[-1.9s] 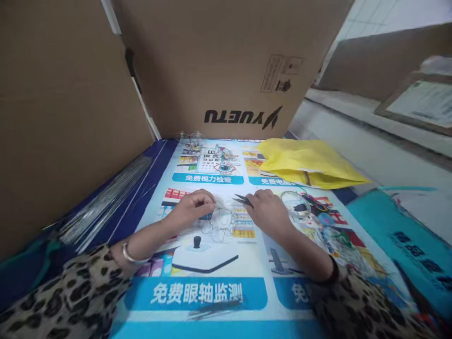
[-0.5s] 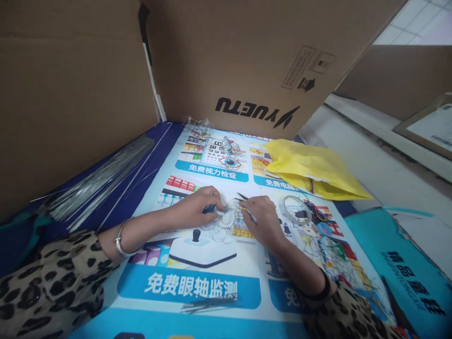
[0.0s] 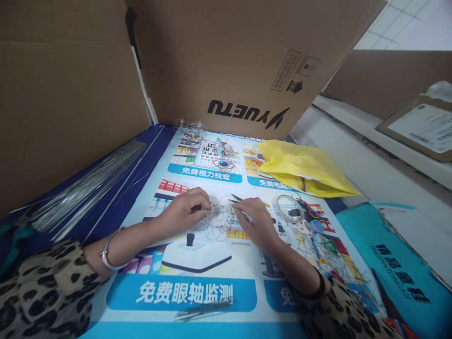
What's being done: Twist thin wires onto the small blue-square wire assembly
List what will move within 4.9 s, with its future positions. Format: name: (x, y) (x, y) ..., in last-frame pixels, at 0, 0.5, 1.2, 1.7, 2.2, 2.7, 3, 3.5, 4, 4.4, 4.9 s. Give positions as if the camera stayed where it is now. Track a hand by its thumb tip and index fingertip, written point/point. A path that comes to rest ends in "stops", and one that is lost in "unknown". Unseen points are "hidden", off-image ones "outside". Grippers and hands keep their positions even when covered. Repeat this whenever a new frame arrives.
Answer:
left hand: (206, 210)/(208, 214) (204, 212)/(208, 217) (206, 215)/(213, 220) (207, 217)/(213, 221) (207, 217)/(212, 222) (207, 218)/(217, 221) (207, 219)/(220, 220) (207, 219)/(213, 222) (210, 225)/(218, 224) stops
right hand: (239, 211)/(232, 208) (238, 211)/(231, 211) (237, 212)/(230, 211) (236, 212)/(229, 211) (235, 213)/(228, 214) (235, 213)/(228, 214) (235, 213)/(228, 213) (225, 234)/(224, 219) (216, 242)/(218, 217) stops

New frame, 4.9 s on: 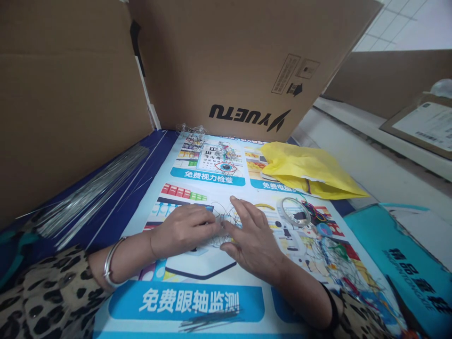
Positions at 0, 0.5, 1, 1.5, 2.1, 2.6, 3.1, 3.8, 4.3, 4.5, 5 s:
left hand: (214, 230)/(221, 228) (213, 230)/(220, 229) (213, 228)/(219, 229) (213, 228)/(218, 229) (213, 229)/(219, 229) (213, 226)/(216, 227) (219, 218)/(229, 213) (219, 220)/(225, 218) (215, 218)/(219, 220) stops
right hand: (221, 245)/(222, 224) (221, 245)/(225, 231) (227, 238)/(227, 233) (235, 228)/(236, 211) (241, 222)/(237, 210) (235, 227)/(226, 223) (230, 223)/(223, 218) (229, 234)/(222, 220) (233, 235)/(227, 217) (233, 233)/(230, 216) (229, 228)/(225, 214)

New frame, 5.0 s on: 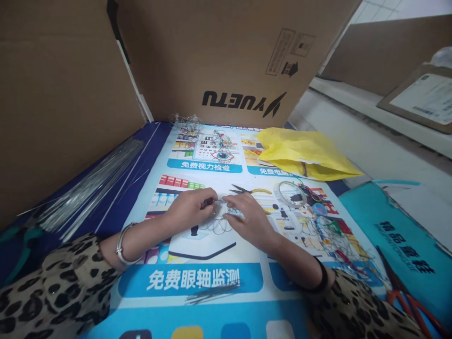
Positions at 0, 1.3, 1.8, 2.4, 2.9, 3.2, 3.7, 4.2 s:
looped silver wire assembly: (220, 214) (224, 222) (222, 220) (218, 194) (215, 184) (217, 187) stops
left hand: (211, 207)/(215, 205) (210, 217)/(218, 215) (211, 217)/(218, 214) (212, 192)/(221, 191) (213, 179)/(219, 175) (210, 182)/(220, 177) stops
right hand: (228, 213)/(223, 200) (227, 215)/(221, 209) (228, 214)/(222, 211) (229, 194)/(223, 189) (225, 183)/(221, 177) (223, 185)/(220, 179) (221, 186)/(218, 177) (224, 187)/(221, 174)

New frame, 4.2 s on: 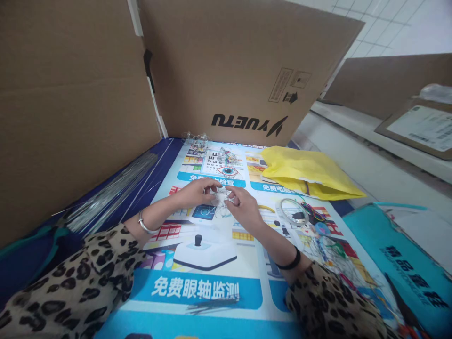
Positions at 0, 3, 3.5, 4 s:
bundle of multicolored strings: (311, 211) hidden (311, 207) (332, 202)

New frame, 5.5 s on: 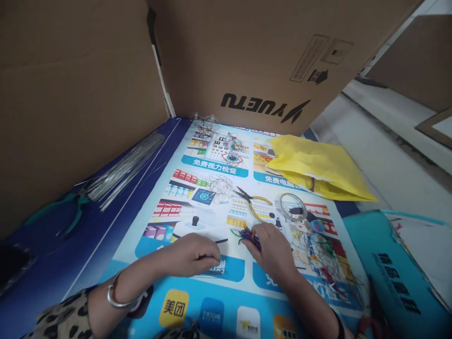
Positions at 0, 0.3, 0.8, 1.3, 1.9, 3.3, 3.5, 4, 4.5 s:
bundle of multicolored strings: (247, 236) (243, 232) (243, 235) (238, 238) (235, 235) (239, 244) (237, 245) (231, 247) (228, 243)
left hand: (217, 263)/(219, 270) (219, 261)/(219, 268) (221, 256)/(221, 261) (220, 260)/(222, 264) (229, 245)/(237, 229) (234, 246)/(238, 238) (230, 239)/(235, 242) (231, 244)/(234, 246) (221, 225)/(224, 228)
right hand: (244, 239)/(251, 235) (244, 236)/(249, 239) (245, 239)/(250, 239) (240, 244)/(241, 241) (238, 236)/(234, 238) (242, 239)/(241, 229) (241, 240)/(237, 231) (238, 246)/(236, 230) (238, 245)/(236, 234)

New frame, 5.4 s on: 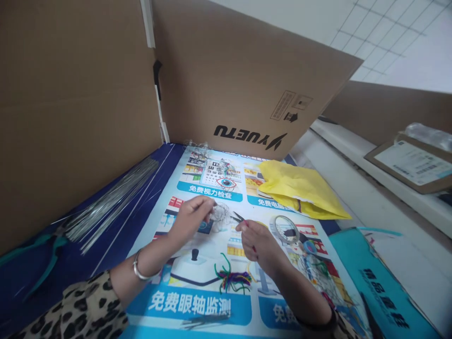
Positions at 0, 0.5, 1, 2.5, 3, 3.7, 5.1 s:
looped silver wire assembly: (220, 218) (220, 218) (220, 218) (262, 197) (262, 196) (252, 201) (227, 221)
short red string: hidden (231, 203) (230, 203) (268, 186) (271, 185) (261, 190) (236, 214)
left hand: (213, 201)/(214, 210) (206, 171)/(206, 175) (210, 177)/(209, 183) (224, 194)/(226, 187) (224, 193)/(227, 190) (214, 204)/(216, 204) (181, 241)/(187, 240)
right hand: (241, 224)/(239, 230) (225, 205)/(226, 206) (222, 208)/(221, 206) (269, 186)/(269, 191) (270, 186)/(271, 191) (259, 191)/(258, 194) (235, 215)/(234, 220)

